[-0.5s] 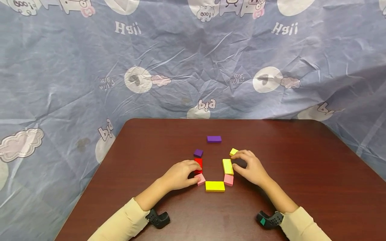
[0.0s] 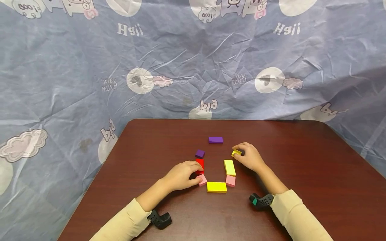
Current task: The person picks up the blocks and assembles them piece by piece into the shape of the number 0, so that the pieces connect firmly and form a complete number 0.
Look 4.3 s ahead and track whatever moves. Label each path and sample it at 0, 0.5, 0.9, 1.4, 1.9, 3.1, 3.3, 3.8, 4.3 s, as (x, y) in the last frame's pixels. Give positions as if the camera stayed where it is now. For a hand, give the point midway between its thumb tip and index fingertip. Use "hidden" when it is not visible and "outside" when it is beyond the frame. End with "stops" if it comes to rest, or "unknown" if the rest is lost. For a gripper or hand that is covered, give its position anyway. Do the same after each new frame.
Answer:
small yellow square block: (236, 153) (235, 153) (228, 154) (224, 156) stops
left hand: (207, 176) (207, 176) (206, 176) (207, 176) (207, 176) (207, 175) (208, 173) (206, 150) (208, 153)
right hand: (238, 152) (237, 153) (230, 153) (226, 154) (226, 153) (232, 160) stops

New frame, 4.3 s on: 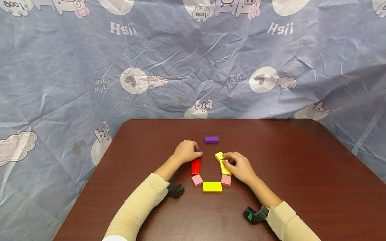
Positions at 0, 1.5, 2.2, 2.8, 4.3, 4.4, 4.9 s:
long purple rectangular block: (211, 139) (211, 139) (211, 139) (211, 139) (208, 145) (207, 147) (207, 151)
left hand: (204, 153) (203, 159) stops
right hand: (227, 160) (227, 160) (228, 159) (220, 142) (210, 145) (210, 146) (209, 151)

